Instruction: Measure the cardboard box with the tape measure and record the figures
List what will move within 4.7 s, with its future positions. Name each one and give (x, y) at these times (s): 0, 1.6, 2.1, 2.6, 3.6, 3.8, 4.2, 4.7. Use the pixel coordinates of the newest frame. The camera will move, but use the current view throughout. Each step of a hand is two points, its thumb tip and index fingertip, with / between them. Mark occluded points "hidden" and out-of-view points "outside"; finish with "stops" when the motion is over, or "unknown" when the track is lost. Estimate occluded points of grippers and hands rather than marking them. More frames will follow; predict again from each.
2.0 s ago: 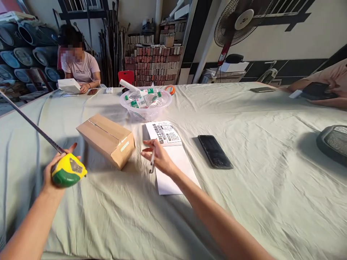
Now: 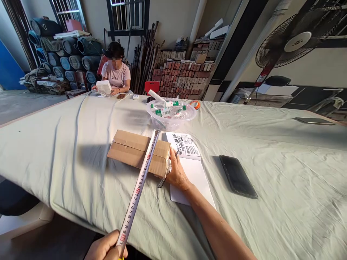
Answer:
yellow and green tape measure: hidden (87, 250) (74, 191) (66, 155) (114, 232) (122, 236) (129, 241) (109, 232)
brown cardboard box: (139, 152) (142, 151) (144, 152) (147, 155) (149, 143) (150, 140) (152, 135) (138, 145)
pen: (165, 176) hidden (173, 171) (173, 173) (176, 162) (177, 159) (180, 158) (160, 171)
right hand: (155, 172)/(171, 147) (158, 169)/(170, 141) (162, 170)/(168, 144) (160, 171)/(166, 146) (167, 157)/(172, 141) (169, 153)/(170, 144) (173, 150)/(169, 145) (151, 170)/(167, 142)

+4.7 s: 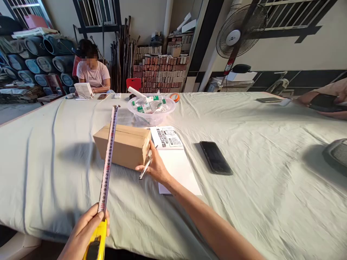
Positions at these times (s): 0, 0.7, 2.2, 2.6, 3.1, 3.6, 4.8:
yellow and green tape measure: (96, 243) (158, 175) (166, 173) (157, 164) (151, 162) (150, 160) (147, 157)
brown cardboard box: (123, 146) (109, 137) stops
pen: (145, 168) (180, 150) (188, 152) (195, 149) (176, 132) (191, 129) (223, 164)
left hand: (106, 212)/(109, 220) (159, 154)/(158, 157) (164, 153)/(167, 152) (154, 147)/(158, 149) (152, 145)/(155, 147) (151, 144)/(154, 146) (152, 142)/(155, 142)
right hand: (136, 168)/(149, 138) (176, 144)/(182, 139) (179, 143)/(184, 141) (183, 141)/(187, 140) (171, 132)/(175, 130) (179, 123)/(179, 128) (198, 150)/(197, 148)

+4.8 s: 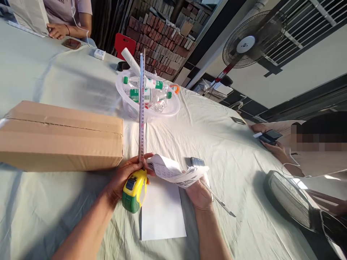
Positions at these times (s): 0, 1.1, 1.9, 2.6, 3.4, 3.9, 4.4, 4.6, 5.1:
yellow and green tape measure: (134, 191) (137, 203) (136, 199) (137, 200) (139, 204) (139, 201) (139, 205) (142, 212) (137, 203)
pen: (222, 204) (226, 210) (224, 206) (228, 209) (231, 210) (234, 211) (190, 220) (180, 210) (188, 204)
white paper notepad with printed pages: (164, 195) (166, 197) (166, 196) (168, 199) (175, 199) (179, 203) (174, 202) (173, 197) (174, 196)
left hand: (146, 164)/(150, 163) (154, 181)/(163, 167) (151, 177)/(155, 183) (152, 179)/(155, 183) (153, 178)/(154, 183) (149, 172)/(151, 178) (151, 178)/(155, 176) (155, 183)/(154, 185) (147, 175)/(149, 179)
right hand: (196, 177)/(191, 169) (199, 178)/(202, 167) (201, 179)/(204, 174) (206, 182)/(204, 180) unknown

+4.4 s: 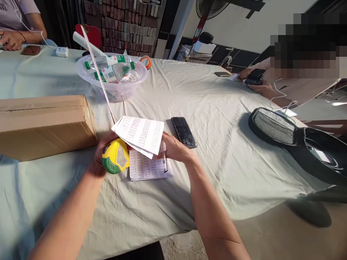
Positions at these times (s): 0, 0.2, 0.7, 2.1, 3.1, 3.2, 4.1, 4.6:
pen: (164, 159) (162, 159) (166, 151) (198, 156) (179, 162) (181, 157) (173, 161) (181, 155)
white paper notepad with printed pages: (147, 149) (150, 148) (150, 147) (153, 150) (154, 151) (153, 149) (150, 142) (152, 144)
left hand: (121, 134)/(124, 133) (123, 135)/(120, 137) (119, 135)/(118, 136) (120, 130)/(119, 132) (119, 134)/(119, 136) (121, 135)/(121, 137) (126, 137)/(128, 142) (122, 138)/(122, 140)
right hand: (158, 143)/(157, 132) (155, 162)/(146, 142) (154, 141)/(150, 139) (171, 146)/(171, 148) (165, 150)/(161, 145) (168, 147)/(163, 143) (163, 163)/(160, 153) (170, 146)/(171, 149)

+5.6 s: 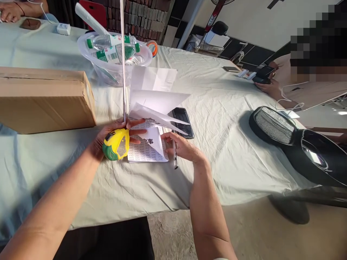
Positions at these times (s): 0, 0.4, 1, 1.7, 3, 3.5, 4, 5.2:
yellow and green tape measure: (116, 144) (116, 144) (116, 142) (113, 141) (114, 139) (116, 138) (116, 139) (117, 132)
pen: (175, 153) (182, 153) (169, 148) (179, 143) (199, 94) (164, 109) (140, 119) (157, 129)
white paper notepad with printed pages: (150, 129) (149, 128) (148, 128) (151, 126) (147, 122) (146, 127) (146, 131) (146, 131)
left hand: (127, 124)/(129, 123) (125, 128)/(127, 121) (126, 121)/(126, 126) (121, 121)/(122, 125) (121, 118)/(121, 120) (120, 118)/(121, 119) (121, 117)/(120, 119) (118, 113)/(120, 114)
right hand: (164, 150)/(161, 139) (167, 155)/(162, 135) (159, 151)/(157, 140) (165, 138)/(167, 137) (175, 94)/(179, 92) (157, 89)/(162, 88) (135, 116)/(132, 114) (155, 126)/(154, 119)

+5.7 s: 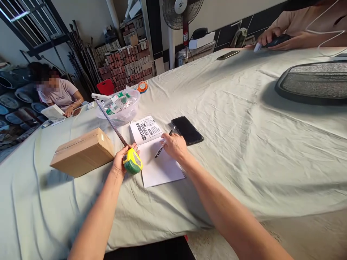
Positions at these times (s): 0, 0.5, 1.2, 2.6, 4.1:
yellow and green tape measure: (133, 161) (131, 175) (128, 195) (46, 182) (82, 188)
brown cardboard box: (84, 152) (84, 152) (84, 152) (84, 152) (101, 147)
pen: (164, 143) (165, 140) (165, 140) (168, 138) (125, 160)
left hand: (130, 147)/(129, 149) (128, 157)/(128, 160) (126, 172)/(126, 176) (53, 165)/(55, 151) (76, 173)/(77, 167)
right hand: (162, 142)/(162, 138) (163, 139)/(163, 136) (161, 138)/(162, 134) (162, 136)/(162, 133) (116, 160)/(118, 142)

